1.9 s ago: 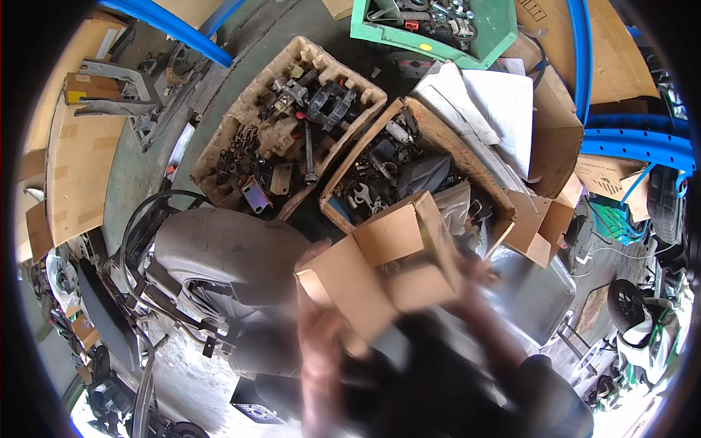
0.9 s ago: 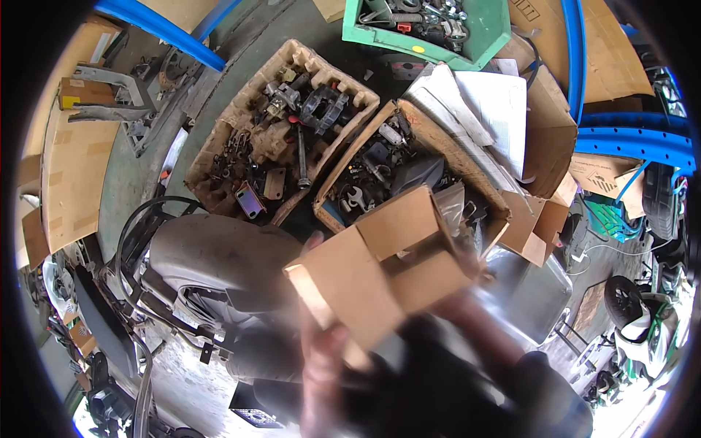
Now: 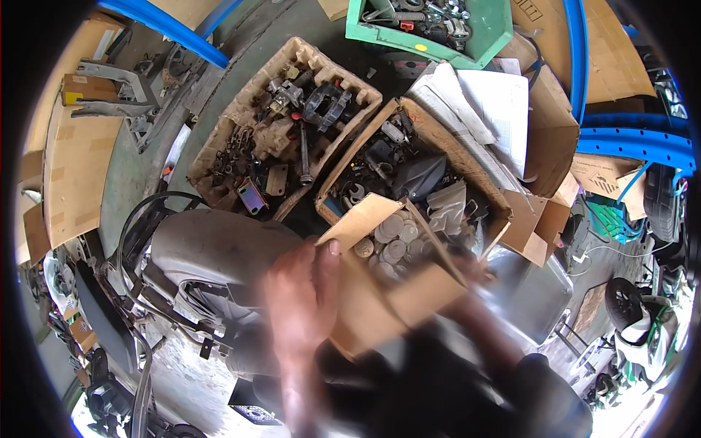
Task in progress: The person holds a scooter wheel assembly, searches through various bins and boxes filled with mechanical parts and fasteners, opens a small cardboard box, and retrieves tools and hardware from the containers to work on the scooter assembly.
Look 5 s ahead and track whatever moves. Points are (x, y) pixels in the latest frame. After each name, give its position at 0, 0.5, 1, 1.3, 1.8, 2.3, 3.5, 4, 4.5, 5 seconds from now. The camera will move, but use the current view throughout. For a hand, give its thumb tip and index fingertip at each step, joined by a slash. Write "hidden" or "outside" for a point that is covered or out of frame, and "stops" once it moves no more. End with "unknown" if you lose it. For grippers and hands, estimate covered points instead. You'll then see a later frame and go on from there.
small cardboard box: (389, 274) (395, 267) (402, 268) (395, 261) (378, 261) (395, 258) (459, 264) (555, 214) stops
left hand: (332, 248)/(322, 249) (397, 298)/(309, 204) (412, 332)/(338, 217) (410, 337)/(388, 255) (302, 311)/(268, 275) (407, 281)/(346, 218) (432, 297)/(445, 270) (254, 372)/(229, 305) (215, 267)/(185, 231) (207, 268)/(181, 238)
right hand: (452, 260)/(415, 248) (473, 258)/(427, 254) (462, 248)/(417, 242) (462, 253)/(416, 241) (457, 257)/(413, 238) (439, 276)/(395, 246) (481, 285)/(485, 239) (562, 217)/(566, 214) (463, 222)/(469, 206) (380, 192)/(378, 187)

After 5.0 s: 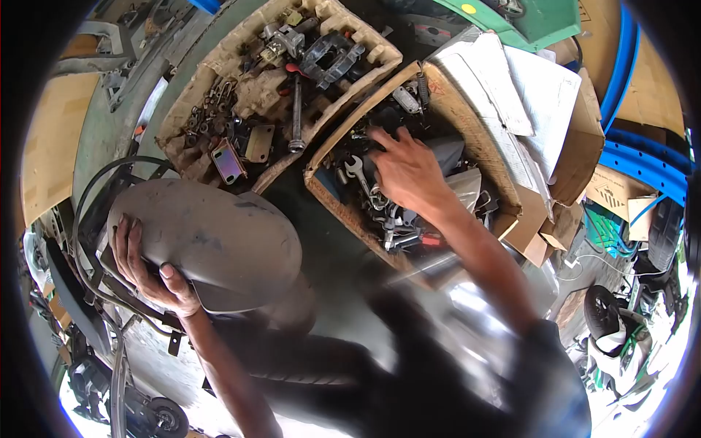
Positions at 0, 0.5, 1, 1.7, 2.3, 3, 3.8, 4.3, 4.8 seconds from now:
black side mirror: (445, 154) (473, 168) (463, 177) stops
small yellow part: hidden hidden hidden hidden (410, 96) (410, 96) (420, 143) (433, 143) (433, 143)
right hand: (386, 169)/(383, 163) (437, 200)/(438, 187) (401, 214)/(405, 194) (388, 163)/(397, 159) (410, 140)/(414, 117) (403, 114)/(435, 101) (433, 154)/(436, 128) (420, 157)/(437, 125) (373, 193)/(369, 150)

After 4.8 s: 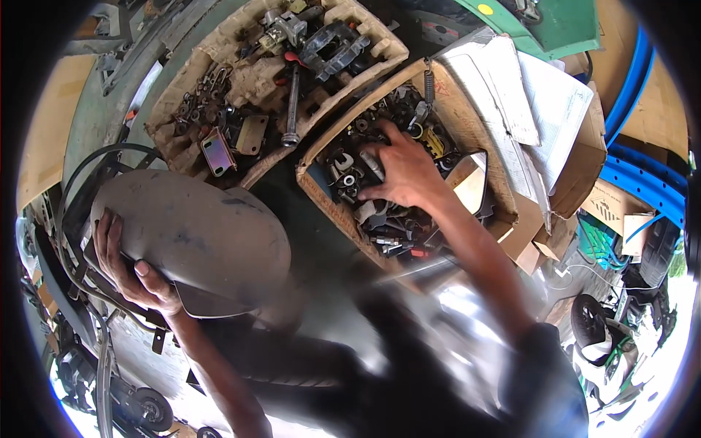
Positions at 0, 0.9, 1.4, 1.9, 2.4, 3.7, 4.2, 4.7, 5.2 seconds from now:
silver combination wrench: (345, 166) (345, 166) (363, 178) (384, 192) (422, 177) (435, 87) (382, 69) stops
L-shaped socket wrench: hidden hidden (357, 274) (357, 274) (357, 274) (357, 274) (357, 274) (360, 249) (361, 230)
long dark metal bar: hidden hidden hidden hidden hidden (440, 116) (422, 56) stops
right hand: (368, 193)/(366, 147) (405, 138)/(416, 121) (365, 193)/(346, 158) (380, 207)/(374, 175) (383, 238)/(374, 217) (425, 84)/(421, 48) (406, 268)/(369, 225) (397, 238)/(380, 224) (406, 226)/(390, 214)

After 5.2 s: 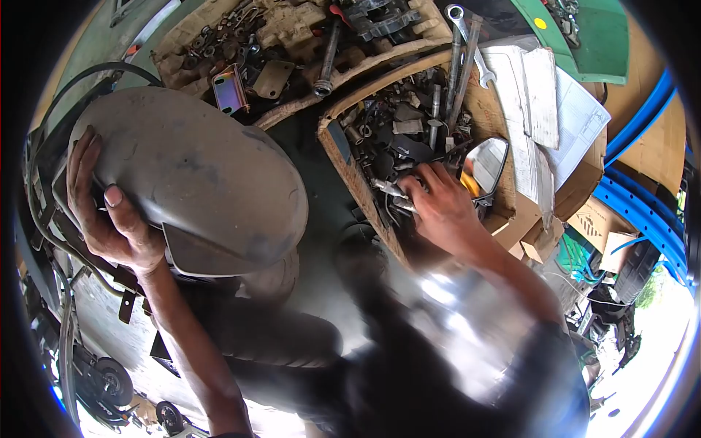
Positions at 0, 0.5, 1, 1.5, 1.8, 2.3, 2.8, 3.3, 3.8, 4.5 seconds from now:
black side mirror: (484, 168) (486, 108) (492, 118) stops
L-shaped socket wrench: (394, 192) (447, 73) (453, 101) stops
right hand: (421, 201)/(409, 185) (484, 93)/(461, 56) (398, 160)/(393, 136) (405, 199)/(416, 175) (415, 212)/(434, 186) (413, 220)/(421, 204) (449, 197)/(457, 185) (386, 111)/(399, 96) (404, 96)/(409, 85) (407, 99)/(405, 81)

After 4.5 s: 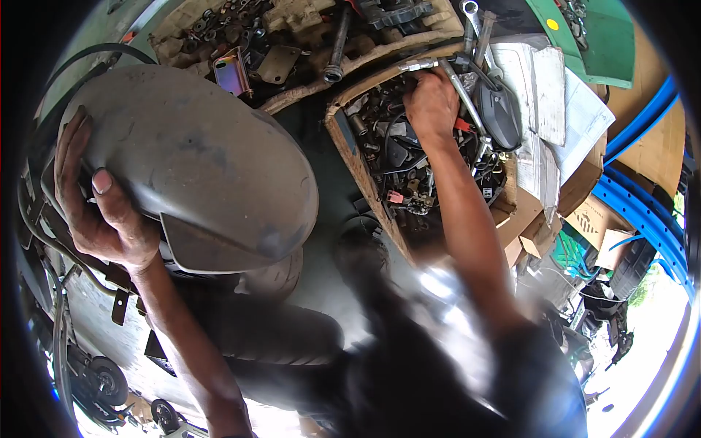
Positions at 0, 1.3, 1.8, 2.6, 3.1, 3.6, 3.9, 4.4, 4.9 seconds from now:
black cable loop part: (401, 142) (401, 142) (401, 142) (413, 138) (485, 102) hidden hidden hidden hidden
flat metal tool: hidden hidden hidden hidden hidden (479, 181) (450, 145) (415, 133) (500, 125)
left hand: (92, 174)/(81, 116) (376, 332)/(363, 291) (367, 324)/(357, 316) (183, 303)/(186, 302) (172, 303)/(180, 302) (170, 305)/(177, 292) stops
right hand: (414, 90)/(413, 72) (395, 266)/(390, 262) (370, 313)/(363, 311) (401, 186)/(390, 162) (460, 109)/(461, 101) (472, 181)/(463, 205) (445, 150)/(432, 172) (412, 141)/(402, 152) (533, 112)/(483, 133)

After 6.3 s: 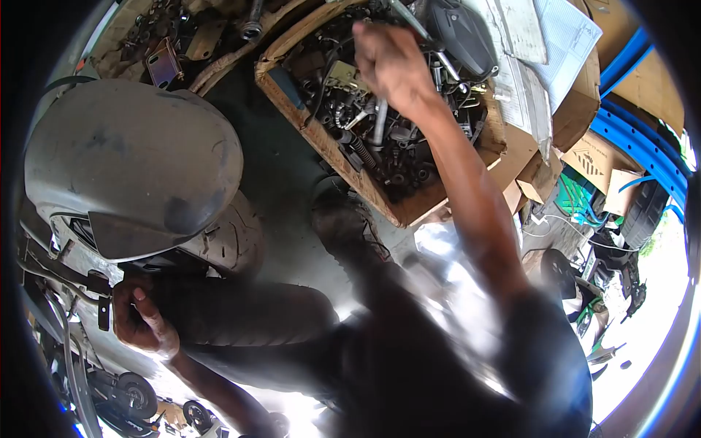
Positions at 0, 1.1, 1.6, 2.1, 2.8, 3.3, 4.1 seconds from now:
right hand: (361, 36)/(364, 57) (448, 31)/(455, 81) (377, 85)/(383, 100) (447, 95)/(447, 106) (461, 99)/(458, 110) (370, 20)/(387, 46) (391, 45)/(392, 48)

